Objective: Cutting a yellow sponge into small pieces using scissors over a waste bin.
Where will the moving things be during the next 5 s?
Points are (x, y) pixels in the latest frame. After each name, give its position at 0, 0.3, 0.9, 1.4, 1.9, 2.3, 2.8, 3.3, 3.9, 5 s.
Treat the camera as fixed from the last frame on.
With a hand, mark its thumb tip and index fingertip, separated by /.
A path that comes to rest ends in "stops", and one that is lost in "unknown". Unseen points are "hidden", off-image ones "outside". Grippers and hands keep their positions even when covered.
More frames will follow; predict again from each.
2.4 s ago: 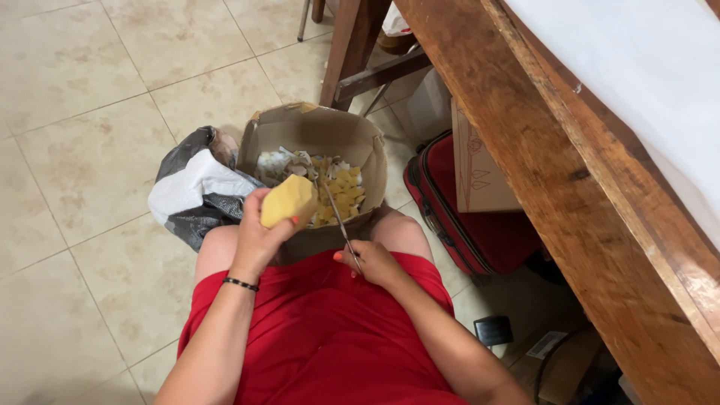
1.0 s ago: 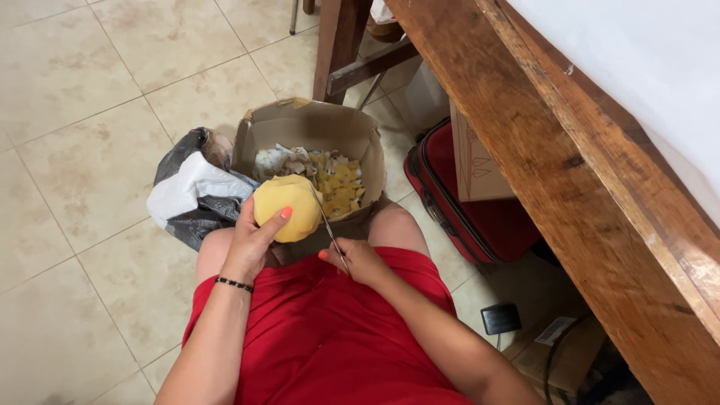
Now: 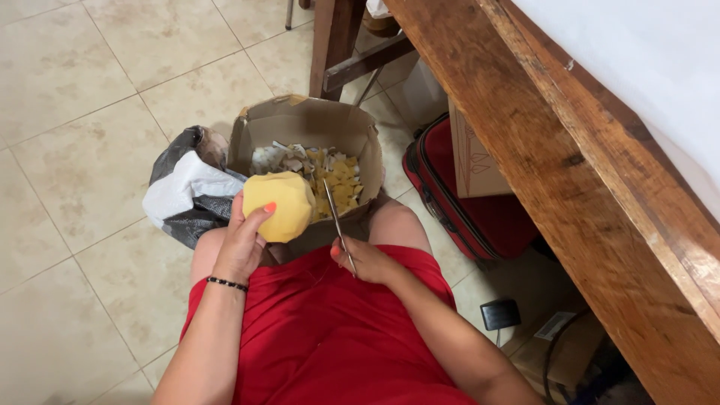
yellow sponge: (278, 206) (291, 217) (289, 208) (289, 207) (283, 206) (300, 222) (296, 219) (283, 204) (289, 205) (284, 202)
left hand: (272, 204)/(256, 184) (287, 214)/(276, 190) (316, 232)/(264, 174) (310, 232)/(271, 184) (302, 232)/(262, 177) (308, 255)/(296, 195) (306, 250)/(289, 193) (308, 233)/(265, 179) (316, 228)/(275, 177) (291, 207)/(264, 176)
right hand: (331, 246)/(337, 256) (320, 260)/(334, 261) (317, 256)/(333, 263) (314, 249)/(333, 259) (325, 250)/(337, 258) (326, 261)/(351, 254) (323, 252)/(345, 257) (329, 257)/(350, 251) (325, 247)/(352, 243) (333, 250)/(341, 249)

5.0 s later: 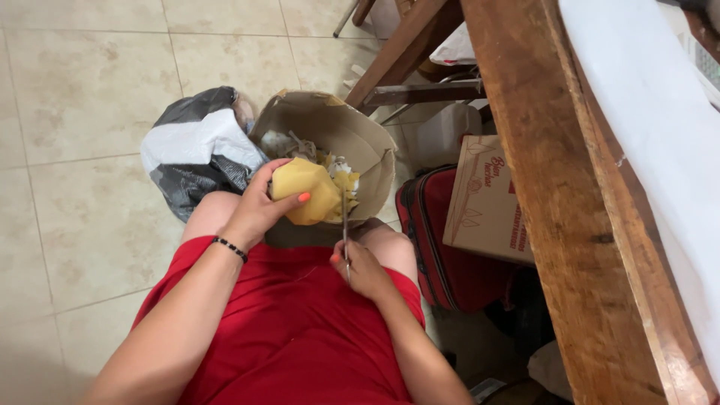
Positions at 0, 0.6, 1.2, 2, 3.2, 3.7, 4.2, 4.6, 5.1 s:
yellow sponge: (305, 191) (308, 201) (303, 202) (302, 201) (308, 201) (302, 202) (300, 202) (304, 214) (299, 200)
metal scissors: (345, 231) (340, 231) (334, 234) (337, 225) (332, 237) (329, 236) (328, 241) (331, 239) (332, 235)
left hand: (312, 198)/(293, 161) (319, 211)/(296, 176) (320, 209)/(294, 174) (316, 205)/(290, 172) (319, 197)/(309, 180) (308, 192)/(300, 178) (302, 191)/(294, 176) (311, 208)/(305, 189) (300, 195)/(285, 172)
right hand: (332, 252)/(335, 254) (325, 248)/(339, 256) (320, 252)/(330, 260) (324, 240)/(333, 259) (319, 250)/(327, 268) (315, 251)/(325, 269) (312, 255)/(320, 270) (319, 252)/(325, 261) (318, 250)/(327, 267)

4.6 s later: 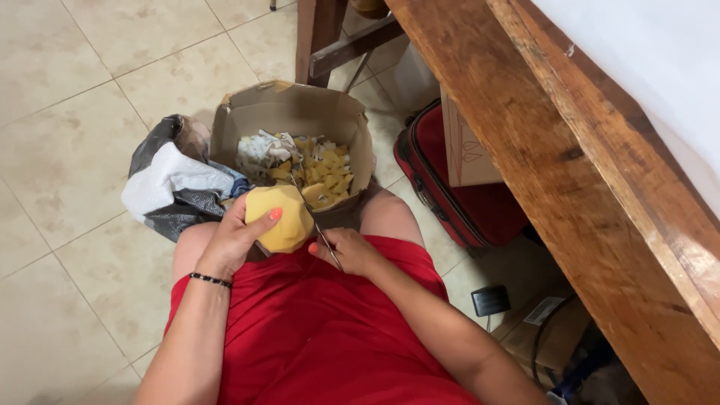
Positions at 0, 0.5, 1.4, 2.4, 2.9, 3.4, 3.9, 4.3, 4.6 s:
yellow sponge: (278, 217) (271, 204) (277, 205) (278, 202) (272, 198) (274, 196) (279, 205) (274, 208) (272, 206)
metal scissors: (318, 230) (319, 225) (319, 226) (318, 212) (325, 207) (327, 210) (322, 205) (328, 206) (336, 206)
left hand: (282, 210)/(271, 191) (267, 200)/(248, 181) (278, 205)/(261, 191) (291, 208)/(267, 180) (281, 199)/(258, 173) (280, 197)/(256, 171) (282, 205)/(267, 174) (284, 208)/(266, 181) (282, 202)/(261, 177)
right hand: (309, 247)/(322, 252) (309, 245)/(326, 256) (309, 246)/(331, 252) (307, 244)/(341, 230) (317, 229)/(341, 228) (318, 231)/(338, 228) (317, 232)/(348, 220) (324, 228)/(349, 226) (332, 225)/(348, 227)

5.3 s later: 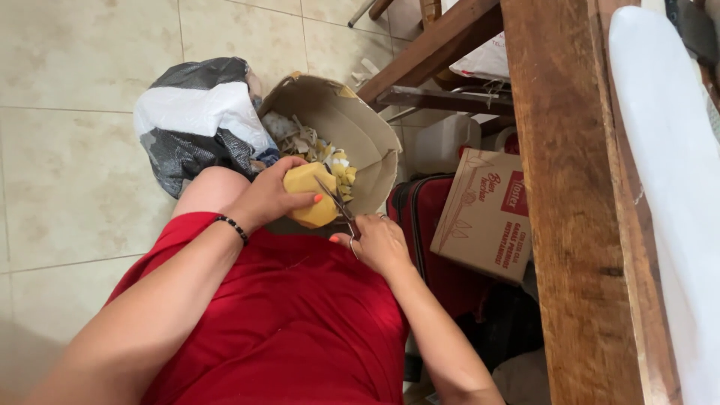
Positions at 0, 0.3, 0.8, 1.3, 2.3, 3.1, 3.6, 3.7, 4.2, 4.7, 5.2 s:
metal scissors: (343, 210) (342, 217) (360, 225) (344, 216) (357, 227) (346, 215) (348, 218) (345, 212) (338, 214) (342, 221) (343, 214)
left hand: (322, 203)/(311, 168) (329, 202)/(317, 173) (320, 189)/(300, 154) (321, 196)/(314, 164) (315, 179)/(303, 153) (321, 187)/(311, 164) (327, 188)/(308, 148) (333, 196)/(321, 156) (328, 191)/(319, 164) (329, 209)/(327, 178) (324, 197)/(301, 165)
right hand: (336, 238)/(362, 238) (330, 238)/(354, 244) (349, 234)/(355, 235) (332, 237)/(353, 243) (345, 241)/(349, 244) (327, 231)/(334, 251) (331, 240)/(351, 236) (326, 236)/(354, 238) (322, 235)/(336, 249) (324, 232)/(341, 239) (326, 231)/(333, 245)

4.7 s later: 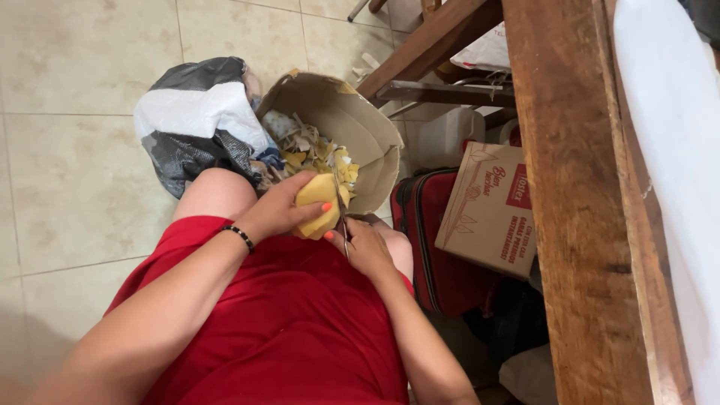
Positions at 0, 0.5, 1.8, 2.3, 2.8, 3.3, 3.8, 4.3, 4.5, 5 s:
yellow sponge: (318, 205) (312, 192) (321, 213) (320, 199) (316, 220) (303, 191) (300, 191) (303, 208) (302, 200) (301, 195)
metal scissors: (343, 219) (345, 213) (360, 213) (364, 209) (344, 234) (328, 222) (325, 218) (325, 223) (326, 218) (326, 218)
left hand: (329, 208)/(327, 177) (324, 196)/(300, 164) (324, 241)/(330, 191) (321, 211)/(314, 162) (327, 242)/(331, 183) (323, 195)/(310, 159) (318, 193)/(301, 167) (319, 215)/(311, 184) (321, 204)/(307, 174) (315, 198)/(301, 168)
right hand: (325, 231)/(343, 238) (328, 230)/(336, 243) (331, 223)/(335, 219) (334, 222)/(332, 220) (326, 229)/(339, 221) (312, 245)/(329, 240) (313, 236)/(327, 246) (312, 242)/(326, 246) (316, 236)/(329, 245) (312, 231)/(322, 247)

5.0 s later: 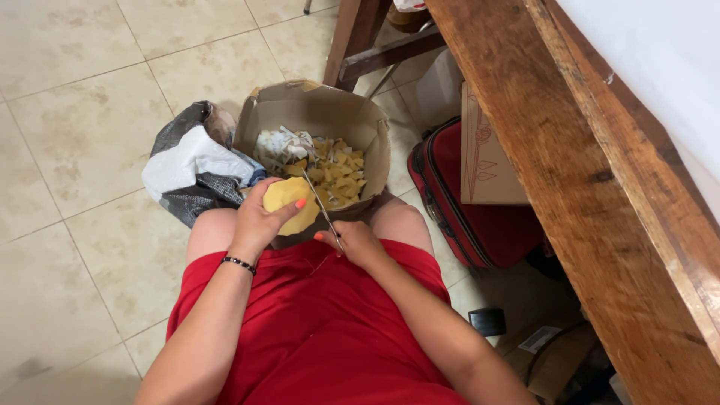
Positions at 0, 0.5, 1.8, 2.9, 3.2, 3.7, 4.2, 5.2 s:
yellow sponge: (291, 205) (294, 207) (300, 198) (285, 190) (298, 195) (302, 196) (291, 188) (288, 189)
left hand: (304, 203)/(283, 180) (306, 205)/(292, 184) (309, 226)/(289, 172) (300, 216)/(268, 163) (302, 224)/(293, 174) (303, 224)/(299, 177) (299, 213)/(281, 167) (306, 210)/(276, 170)
right hand: (315, 233)/(333, 244) (318, 245)/(327, 247) (317, 245)/(333, 245) (322, 236)/(335, 244) (325, 241)/(343, 242) (321, 234)/(338, 243) (337, 230)/(337, 247) (325, 239)/(332, 244)

